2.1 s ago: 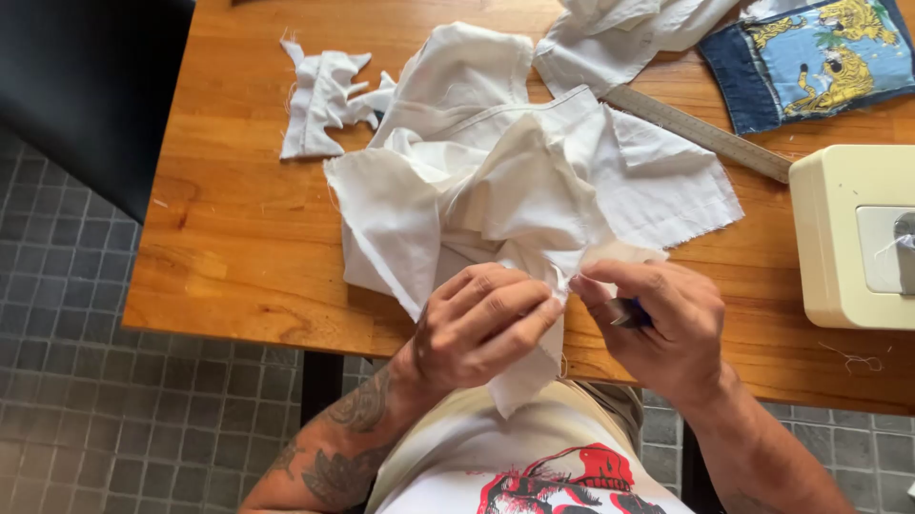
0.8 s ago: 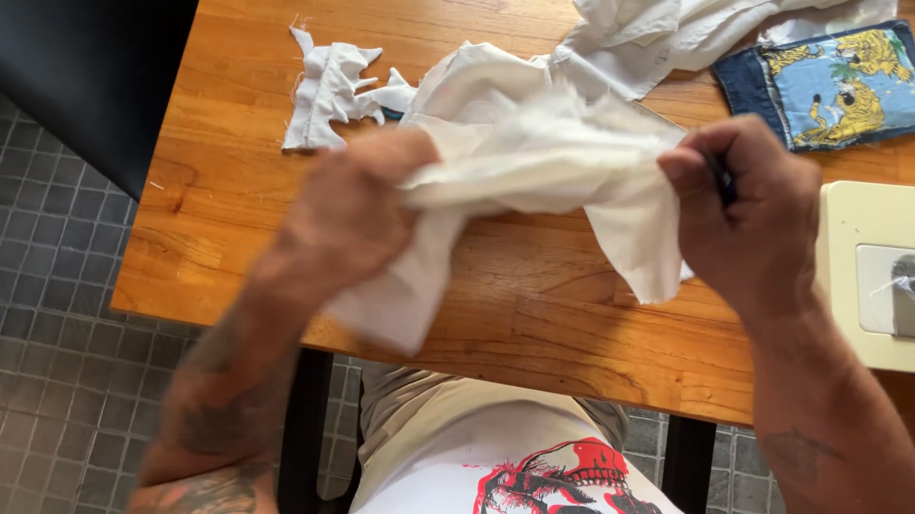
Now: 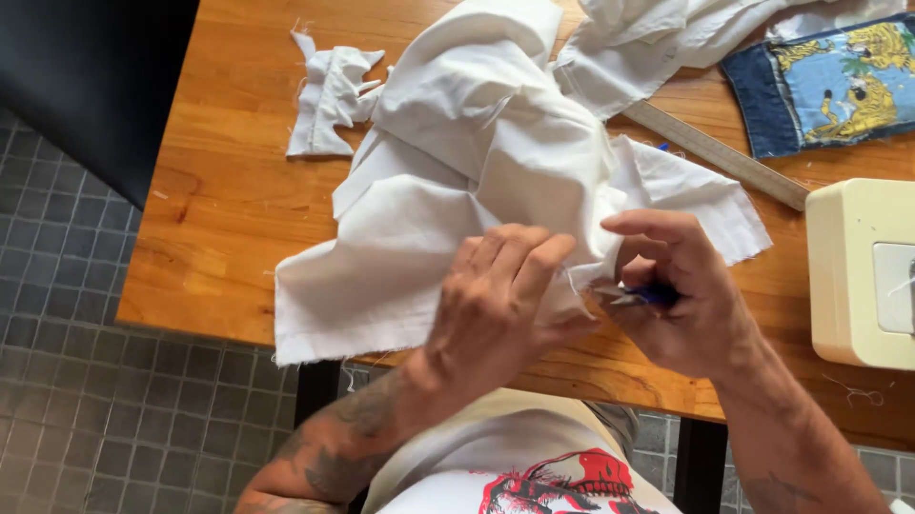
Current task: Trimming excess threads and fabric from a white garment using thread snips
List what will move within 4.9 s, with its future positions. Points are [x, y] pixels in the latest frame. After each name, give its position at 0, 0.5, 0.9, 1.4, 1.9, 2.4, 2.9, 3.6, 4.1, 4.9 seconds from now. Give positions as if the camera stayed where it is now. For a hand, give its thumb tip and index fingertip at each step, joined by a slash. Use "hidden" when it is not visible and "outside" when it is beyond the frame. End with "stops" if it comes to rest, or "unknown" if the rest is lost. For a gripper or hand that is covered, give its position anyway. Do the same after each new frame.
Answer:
white garment: [479, 193] [484, 192] [488, 202] [483, 202] [490, 205] [493, 216] [497, 220] [497, 221] [495, 219] [487, 190]
blue-handled thread snips: [640, 294] [658, 292] [621, 286] [627, 309] [610, 320] [615, 348] [566, 380] [564, 376] [569, 386] [594, 254]
left hand: [605, 314]/[567, 243] [537, 291]/[567, 278] [549, 267]/[546, 291] [549, 298]/[541, 296] [514, 320]/[530, 321] [556, 314]/[543, 315] [560, 326]/[550, 318] [552, 326]/[552, 321] [554, 323]/[550, 320] [546, 259]/[533, 260]
right hand: [596, 297]/[613, 228] [618, 288]/[637, 211] [583, 288]/[580, 297] [577, 300]/[585, 281] [568, 312]/[572, 318] [628, 340]/[587, 344] [578, 358]/[534, 366] [575, 346]/[541, 370] [576, 356]/[548, 384] [559, 259]/[564, 259]

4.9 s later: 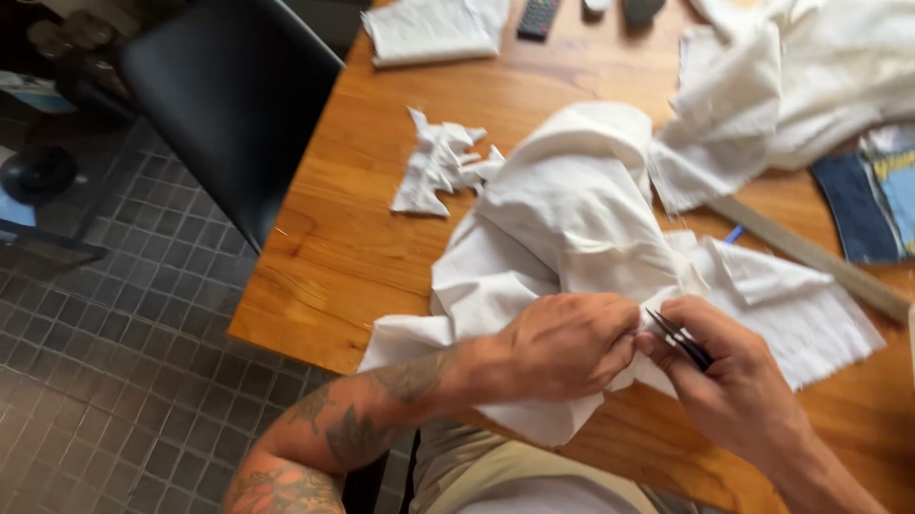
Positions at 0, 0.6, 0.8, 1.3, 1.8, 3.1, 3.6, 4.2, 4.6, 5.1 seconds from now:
white garment: [579, 264] [579, 210] [572, 198] [585, 248] [588, 231] [598, 235] stops
blue-handled thread snips: [682, 340] [708, 216] [709, 218] [702, 268] [615, 292] [607, 289] stops
left hand: [633, 338]/[618, 337] [613, 260]/[606, 273] [599, 288]/[586, 302] [555, 260]/[541, 276] [565, 256]/[559, 275] [564, 261]/[556, 275] [559, 263]/[551, 276] stops
right hand: [645, 339]/[649, 341] [667, 240]/[691, 250] [676, 247]/[667, 236] [694, 237]/[656, 269] [612, 266]/[598, 317] [597, 272]/[609, 325] stops

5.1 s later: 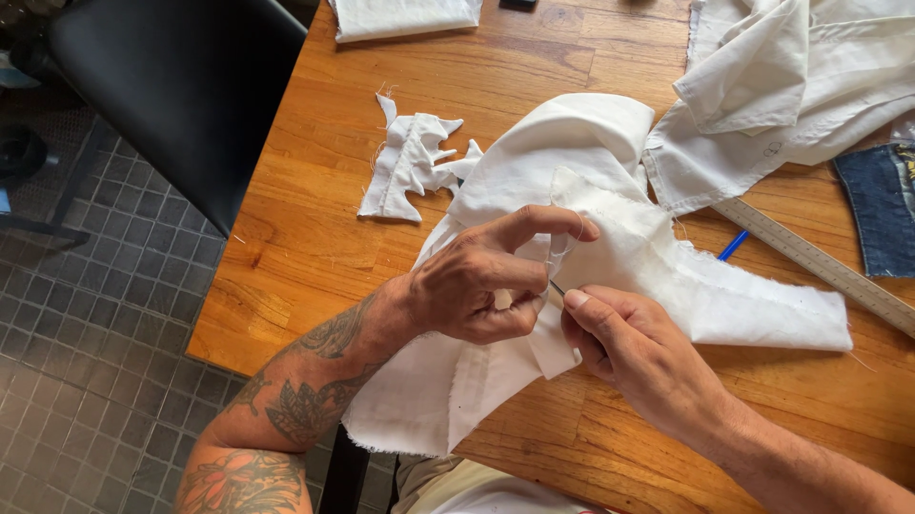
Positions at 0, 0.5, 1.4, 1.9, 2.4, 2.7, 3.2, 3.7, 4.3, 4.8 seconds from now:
white garment: [579, 260] [581, 260] [578, 255] [578, 256] [576, 270] [582, 280] [595, 277] [591, 258] [567, 268] [566, 258]
blue-handled thread snips: [580, 311] [580, 310] [581, 308] [581, 309] [674, 270] [673, 236] [726, 267] [706, 232] [649, 272] [628, 311]
left hand: [523, 289]/[517, 305] [523, 290]/[514, 305] [521, 297]/[517, 315] [521, 300]/[520, 319] [525, 320]/[518, 328] [546, 321]/[533, 328] [578, 312]/[555, 318] [562, 358]/[548, 354] [558, 295]/[545, 288] [550, 284]/[531, 297]
right hand: [572, 293]/[587, 350] [570, 293]/[586, 350] [571, 292]/[587, 347] [571, 293]/[584, 350] [620, 248]/[645, 239] [615, 226]/[616, 237] [690, 258]/[684, 265] [669, 228]/[672, 249] [660, 286]/[627, 273] [616, 281]/[621, 329]

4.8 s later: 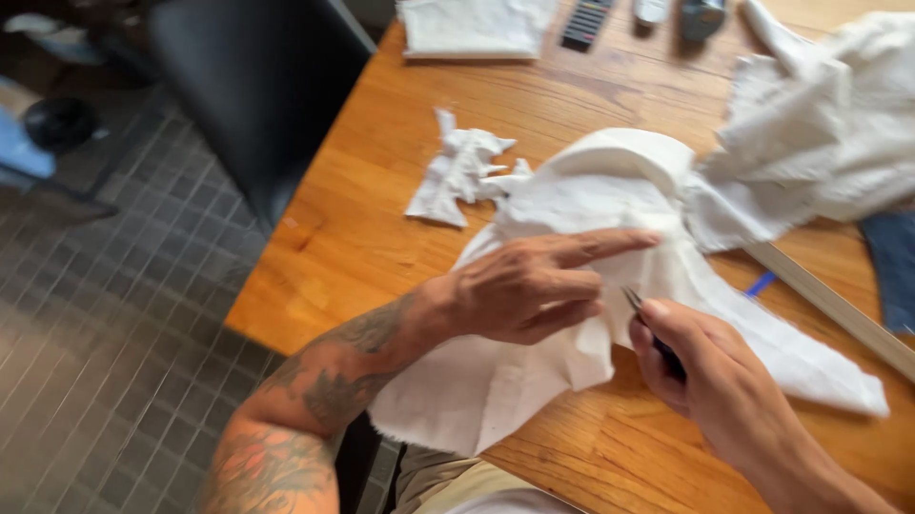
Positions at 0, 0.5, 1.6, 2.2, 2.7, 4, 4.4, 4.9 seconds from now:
white garment: [608, 274] [625, 276] stops
blue-handled thread snips: [656, 336] [630, 329] [624, 326] stops
right hand: [647, 306]/[647, 352] [616, 306]/[641, 358] [613, 305]/[636, 362] [614, 305]/[634, 356] [614, 306]/[635, 357] [612, 305]/[621, 355] [611, 305]/[630, 353] [614, 304]/[633, 357]

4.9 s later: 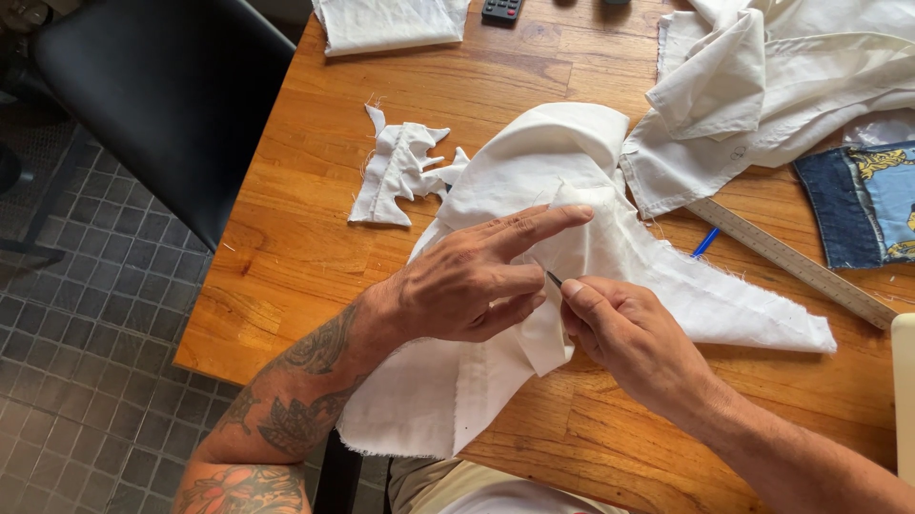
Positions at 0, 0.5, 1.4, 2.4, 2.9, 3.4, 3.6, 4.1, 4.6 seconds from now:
white garment: [565, 251] [564, 251] [565, 248] [564, 248] [552, 261] [550, 247] [562, 238] [551, 237] [561, 238]
blue-handled thread snips: [576, 301] [577, 301] [573, 301] [569, 306] [608, 277] [615, 265] [612, 265] [617, 265] [641, 256]
left hand: [539, 286]/[516, 294] [539, 287]/[514, 295] [539, 292]/[514, 301] [529, 298]/[505, 314] [541, 329]/[510, 340] [564, 297]/[545, 288] [556, 281]/[535, 283] [569, 306]/[528, 305] [561, 315]/[539, 304]
right hand: [566, 283]/[591, 333] [564, 281]/[582, 331] [564, 284]/[583, 331] [557, 291]/[574, 343] [555, 276]/[568, 291] [583, 262]/[590, 273] [579, 262]/[591, 274] [586, 262]/[595, 279] [608, 244]/[618, 270]

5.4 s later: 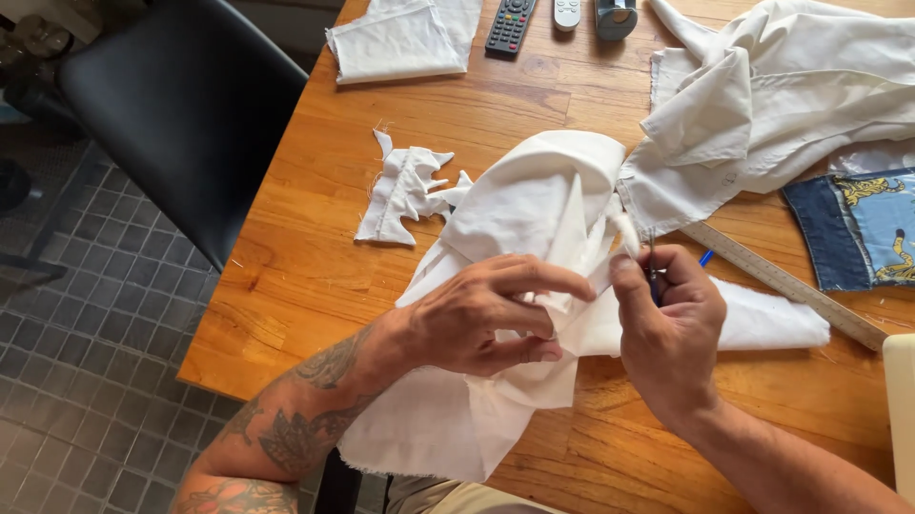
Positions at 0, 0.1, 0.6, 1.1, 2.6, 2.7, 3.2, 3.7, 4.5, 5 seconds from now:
white garment: [565, 293] [561, 296] [557, 270] [551, 274] [557, 268] stops
blue-handled thread snips: [655, 278] [658, 278] [645, 273] [564, 312] [564, 309] [564, 310] [567, 309] [567, 309] stops
left hand: [563, 354]/[537, 342] [559, 352]/[535, 343] [554, 336]/[526, 335] [532, 294]/[525, 295] [541, 302]/[518, 304] [543, 302]/[524, 305] [547, 314]/[525, 314] [538, 311]/[513, 318] [533, 315]/[501, 323] [531, 315]/[510, 325]
right hand: [624, 258]/[627, 283] [629, 258]/[632, 281] [613, 254]/[605, 274] [564, 311]/[567, 354] [561, 306]/[584, 344] [561, 307]/[583, 344] [564, 302]/[583, 346] [564, 305]/[580, 345] [566, 304]/[575, 345] [559, 309]/[588, 347]

